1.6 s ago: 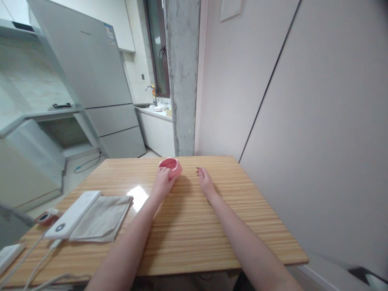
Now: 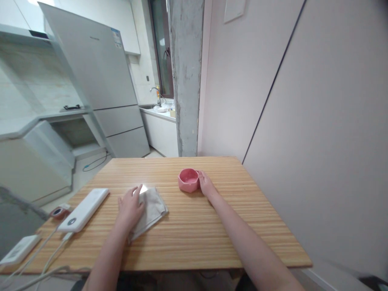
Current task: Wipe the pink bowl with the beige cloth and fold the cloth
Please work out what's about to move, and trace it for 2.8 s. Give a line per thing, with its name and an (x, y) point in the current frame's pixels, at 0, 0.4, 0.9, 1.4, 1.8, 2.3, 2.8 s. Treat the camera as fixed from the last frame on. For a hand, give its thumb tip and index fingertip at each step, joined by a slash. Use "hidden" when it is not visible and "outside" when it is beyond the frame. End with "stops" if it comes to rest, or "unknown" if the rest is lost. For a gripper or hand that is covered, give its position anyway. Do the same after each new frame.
pink bowl: (189, 180) (189, 176) (187, 185) (191, 173) (187, 175) (182, 174) (183, 174)
beige cloth: (147, 210) (175, 198) (186, 176) (190, 176) (188, 183) (185, 185) (186, 186)
left hand: (140, 203)/(144, 190) (171, 186)/(173, 185) (185, 178)/(185, 177) (187, 173)/(185, 168) (184, 175)/(181, 165) (182, 171)/(178, 168) (182, 171)/(176, 165)
right hand: (200, 172)/(194, 172) (183, 189)/(182, 174) (192, 185)/(188, 179) (188, 184)/(184, 177) (186, 187)/(182, 180) (185, 187)/(179, 185) (184, 190)/(177, 184)

